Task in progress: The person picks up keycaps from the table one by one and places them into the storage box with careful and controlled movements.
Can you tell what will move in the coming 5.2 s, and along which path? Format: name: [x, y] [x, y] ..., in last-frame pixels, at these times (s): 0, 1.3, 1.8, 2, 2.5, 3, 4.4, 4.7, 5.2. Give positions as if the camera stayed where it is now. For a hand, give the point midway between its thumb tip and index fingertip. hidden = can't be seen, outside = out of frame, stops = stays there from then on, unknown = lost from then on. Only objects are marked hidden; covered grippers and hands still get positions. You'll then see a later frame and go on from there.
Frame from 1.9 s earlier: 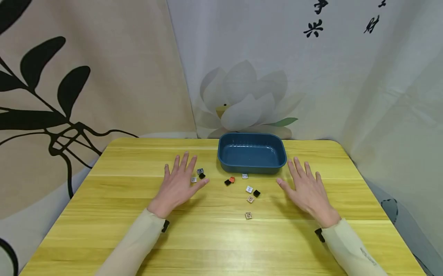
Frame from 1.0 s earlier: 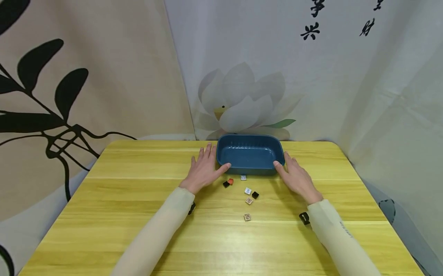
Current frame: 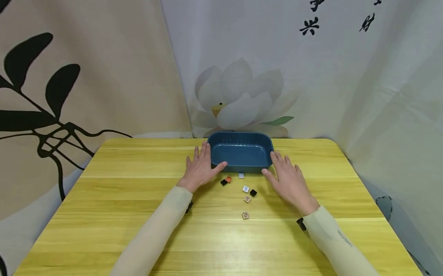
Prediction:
beige keycap: [245, 215] hidden hidden hidden hidden [253, 164] [244, 157] stops
right hand: [263, 161] [239, 218] [242, 218] [242, 213] [246, 188] [245, 165] [238, 155] [239, 154] [241, 160]

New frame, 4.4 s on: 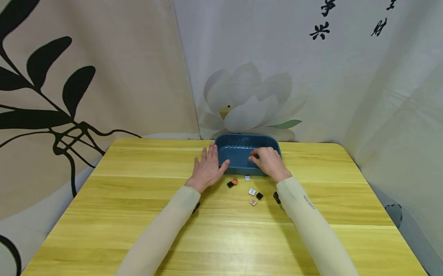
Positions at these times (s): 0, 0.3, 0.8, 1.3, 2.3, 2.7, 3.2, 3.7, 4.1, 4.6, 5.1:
beige keycap: [253, 202] [253, 202] [253, 202] [253, 202] hidden hidden hidden hidden [265, 173] [265, 162] [263, 160]
right hand: [245, 157] [247, 156] [248, 162] [247, 178] [245, 204] [247, 206] [249, 206] [252, 192] [258, 173] [257, 163] [256, 160]

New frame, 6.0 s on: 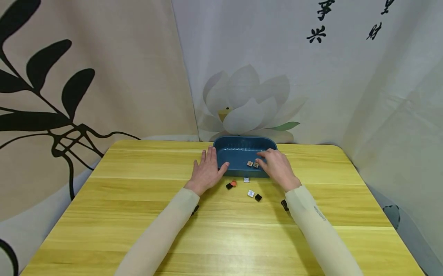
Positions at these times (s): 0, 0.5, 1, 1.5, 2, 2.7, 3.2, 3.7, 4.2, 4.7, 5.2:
white keycap: [246, 180] [246, 180] [246, 180] [246, 184] [245, 187] hidden hidden [253, 174] [263, 161] stops
right hand: [252, 159] [249, 168] [241, 184] [239, 188] [238, 189] [239, 191] [238, 189] [245, 175] [255, 162] [259, 160] [258, 160]

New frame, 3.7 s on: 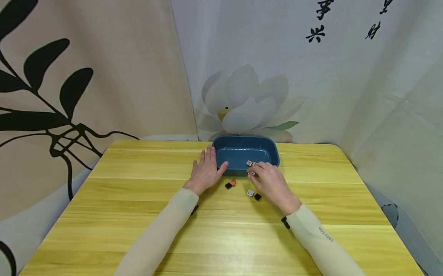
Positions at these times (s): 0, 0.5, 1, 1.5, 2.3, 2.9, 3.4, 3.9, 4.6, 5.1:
white keycap: [252, 173] [263, 161] [264, 158] [263, 161] [260, 166] stops
black keycap: [258, 197] [258, 197] [258, 197] [258, 197] [258, 197] [258, 197] [258, 197] [258, 197] [258, 195] [261, 186]
right hand: [244, 175] [255, 162] [258, 159] [258, 159] [254, 168] [250, 187] [249, 195] [251, 198] [252, 196] [254, 187]

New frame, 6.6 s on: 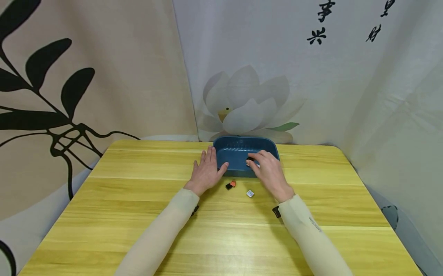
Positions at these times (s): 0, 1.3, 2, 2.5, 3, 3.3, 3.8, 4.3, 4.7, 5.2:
right hand: [243, 160] [236, 164] [254, 159] [250, 177] [244, 188] [243, 192] [242, 194] [244, 197] [245, 198] [246, 193]

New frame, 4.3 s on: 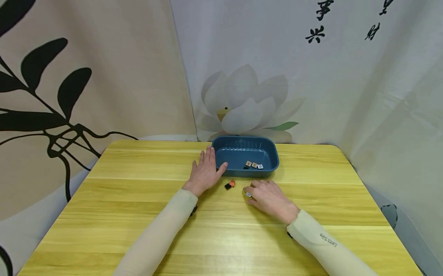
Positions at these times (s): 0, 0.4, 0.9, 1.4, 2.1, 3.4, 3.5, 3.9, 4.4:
white keycap: [248, 194] [249, 196] [252, 194] [253, 186] [250, 175] [240, 160] [240, 160] [239, 166] [239, 166]
right hand: [243, 197] [244, 198] [245, 194] [246, 186] [243, 176] [235, 160] [234, 160] [233, 160] [246, 154]

